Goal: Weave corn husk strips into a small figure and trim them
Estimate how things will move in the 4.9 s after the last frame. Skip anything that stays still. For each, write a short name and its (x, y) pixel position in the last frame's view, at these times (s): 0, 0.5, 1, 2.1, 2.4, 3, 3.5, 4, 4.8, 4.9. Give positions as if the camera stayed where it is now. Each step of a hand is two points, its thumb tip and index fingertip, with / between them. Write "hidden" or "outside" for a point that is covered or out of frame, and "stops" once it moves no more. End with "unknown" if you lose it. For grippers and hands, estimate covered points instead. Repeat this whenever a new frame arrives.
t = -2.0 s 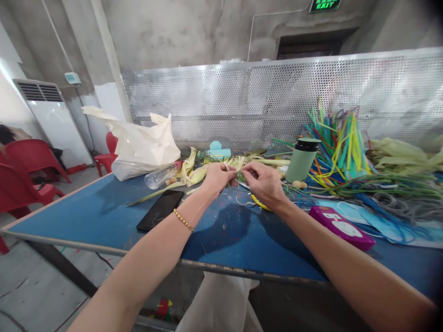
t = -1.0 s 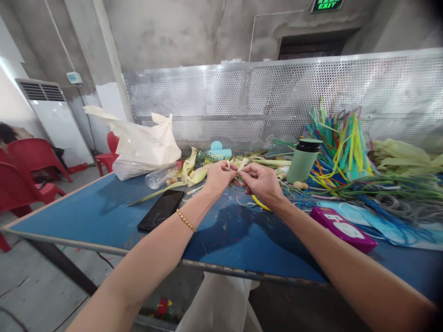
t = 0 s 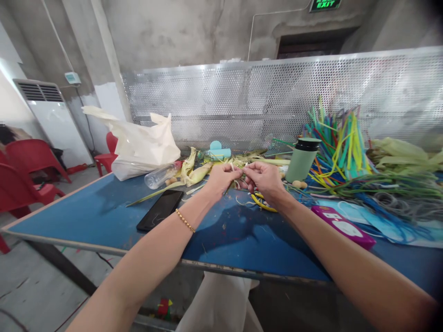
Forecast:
small woven corn husk figure: (241, 173) (238, 173) (232, 175) (237, 171) (237, 172) (239, 173) stops
left hand: (245, 173)/(242, 174) (244, 170)/(239, 175) (241, 166)/(234, 170) (239, 169)/(237, 172) (242, 169)/(239, 173) (241, 175)/(242, 179) (244, 176)/(242, 182) (243, 173)/(242, 178) stops
right hand: (239, 168)/(245, 172) (240, 168)/(246, 173) (237, 175)/(241, 177) (246, 168)/(248, 168) (240, 171)/(242, 172) (241, 171)/(245, 175) (241, 169)/(245, 175) (242, 173)/(241, 176) (245, 176)/(244, 179) (245, 176)/(244, 179)

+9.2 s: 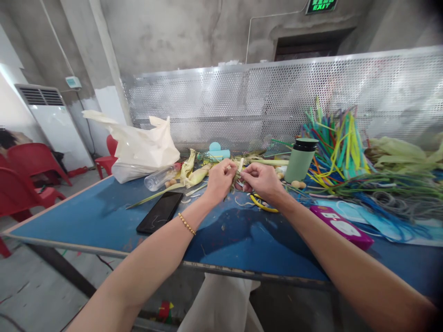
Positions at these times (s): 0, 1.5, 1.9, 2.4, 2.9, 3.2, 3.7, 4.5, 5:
left hand: (240, 167)/(237, 172) (232, 171)/(233, 174) (236, 170)/(234, 174) (238, 172)/(238, 175) (231, 174)/(235, 178) (228, 175)/(231, 178) (227, 176)/(231, 179) (239, 177)/(238, 180) (251, 178)/(244, 179)
right hand: (239, 174)/(243, 178) (237, 179)/(238, 182) (240, 178)/(242, 182) (241, 178)/(243, 180) (248, 176)/(245, 176) (248, 178)/(245, 181) (249, 178)/(246, 182) (240, 177)/(242, 179) (244, 171)/(248, 172)

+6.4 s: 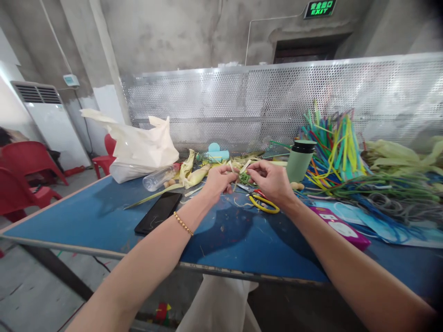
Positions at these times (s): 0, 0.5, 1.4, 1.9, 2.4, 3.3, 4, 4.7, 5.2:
left hand: (239, 176)/(240, 172) (239, 178)/(237, 176) (238, 182)/(239, 179) (240, 178)/(238, 180) (239, 180)/(236, 183) (244, 179)/(236, 184) (239, 176)/(241, 174) (238, 173)/(232, 182) (238, 175)/(235, 183)
right hand: (247, 170)/(247, 171) (241, 173)/(246, 175) (244, 177)/(243, 178) (242, 174)/(242, 175) (240, 174)/(239, 175) (241, 174)/(245, 178) (240, 169)/(250, 182) (241, 173)/(239, 171) (243, 177)/(242, 179)

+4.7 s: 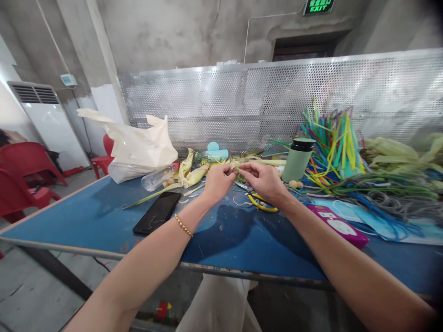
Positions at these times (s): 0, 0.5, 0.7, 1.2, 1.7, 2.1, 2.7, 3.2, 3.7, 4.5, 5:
left hand: (237, 172)/(231, 181) (236, 174)/(234, 182) (236, 174)/(239, 174) (238, 172)/(238, 173) (235, 173)/(235, 176) (236, 171)/(235, 176) (236, 170)/(238, 172) (236, 172)/(236, 172) (236, 172)/(237, 173) (234, 171)/(234, 174) (233, 172)/(234, 173)

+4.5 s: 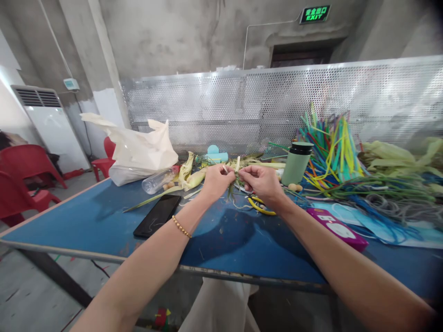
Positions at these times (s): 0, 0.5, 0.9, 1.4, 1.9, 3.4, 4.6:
right hand: (236, 171)/(239, 177) (238, 170)/(242, 173) (240, 170)/(244, 173) (240, 171)/(242, 173) (242, 174)/(240, 175) (242, 180)/(241, 183) (242, 181)/(242, 184)

